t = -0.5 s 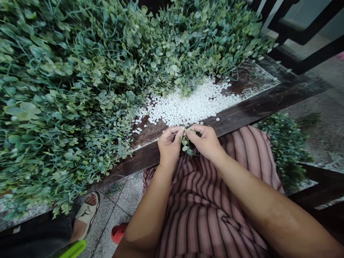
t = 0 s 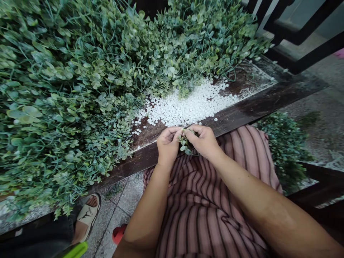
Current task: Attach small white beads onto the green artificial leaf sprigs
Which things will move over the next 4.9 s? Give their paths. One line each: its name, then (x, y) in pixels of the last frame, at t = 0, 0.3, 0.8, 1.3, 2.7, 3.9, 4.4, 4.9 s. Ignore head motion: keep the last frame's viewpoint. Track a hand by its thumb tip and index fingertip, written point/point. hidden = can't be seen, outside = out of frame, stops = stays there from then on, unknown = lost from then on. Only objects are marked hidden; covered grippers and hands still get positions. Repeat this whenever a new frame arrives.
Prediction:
green artificial leaf sprig: (185, 144) (185, 144) (184, 140) (188, 136) (190, 136) (192, 145) stops
left hand: (183, 131)/(182, 130) (184, 131)/(183, 131) (176, 129)/(178, 127) (186, 134)/(180, 128) (173, 129)/(174, 129) (184, 132)/(181, 131) (183, 134)/(181, 133) (185, 135)/(183, 133)
right hand: (185, 132)/(187, 139) (186, 131)/(187, 139) (184, 128)/(185, 135) (187, 127)/(188, 128) (181, 134)/(186, 135) (186, 134)/(189, 140) (188, 134)/(194, 139) (188, 135)/(192, 140)

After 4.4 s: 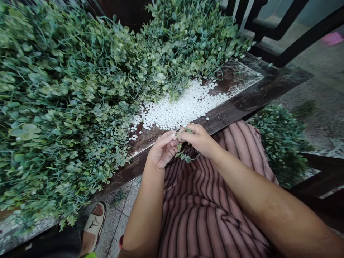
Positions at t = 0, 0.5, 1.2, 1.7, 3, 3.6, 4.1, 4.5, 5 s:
green artificial leaf sprig: (184, 147) (185, 147) (187, 149) (186, 149) (186, 136) (198, 131) (188, 137) (185, 138) (184, 138)
left hand: (175, 136)/(173, 135) (177, 136)/(175, 135) (176, 138)/(175, 137) (178, 139)/(177, 138) (168, 132)/(169, 129) (182, 133)/(186, 131) (180, 128)/(178, 126) (182, 133)/(180, 129) (180, 131)/(177, 128)
right hand: (179, 136)/(185, 140) (179, 137)/(184, 141) (179, 138)/(181, 143) (179, 139)/(181, 143) (181, 126)/(183, 128) (197, 117)/(201, 120) (183, 130)/(181, 133) (182, 132)/(182, 137) (181, 135)/(180, 140)

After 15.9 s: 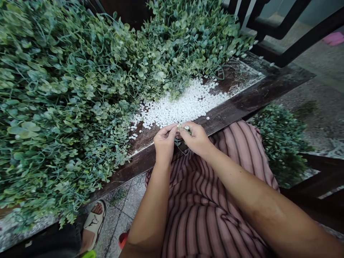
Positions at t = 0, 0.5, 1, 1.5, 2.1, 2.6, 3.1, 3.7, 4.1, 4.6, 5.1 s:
green artificial leaf sprig: (182, 139) (183, 139) (181, 135) (188, 142) (175, 143) (181, 144) (177, 143) (178, 141) stops
left hand: (178, 127)/(177, 125) (179, 128)/(178, 126) (169, 131)/(166, 127) (172, 135)/(165, 130) (183, 139)/(186, 138) (182, 145)/(185, 148) (158, 136)/(160, 134) (164, 132)/(163, 131) (172, 130)/(168, 130) stops
right hand: (181, 130)/(179, 133) (181, 130)/(182, 136) (179, 125)/(179, 127) (204, 120)/(190, 145) (175, 137)/(171, 131) (178, 137)/(180, 137) (178, 134)/(180, 136) stops

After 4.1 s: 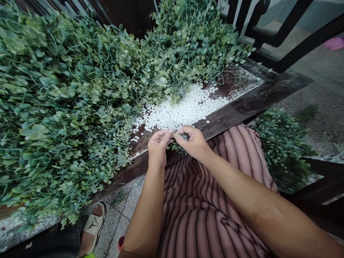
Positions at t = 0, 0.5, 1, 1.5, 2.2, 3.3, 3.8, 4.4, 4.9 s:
green artificial leaf sprig: (178, 143) (178, 143) (178, 144) (178, 144) (179, 144) (180, 144) (213, 129) hidden hidden
left hand: (172, 133)/(169, 133) (173, 133)/(170, 133) (173, 132)/(170, 133) (173, 132)/(169, 133) (172, 133)/(169, 134) (176, 135)/(173, 135) (151, 132)/(151, 130) (129, 121)/(132, 121) (152, 150)/(155, 151)
right hand: (176, 136)/(179, 140) (177, 135)/(181, 140) (177, 135)/(180, 140) (177, 135)/(179, 139) (178, 136)/(180, 140) (179, 136)/(182, 139) (231, 142)/(227, 137) (246, 143)/(240, 131) (161, 153)/(165, 137)

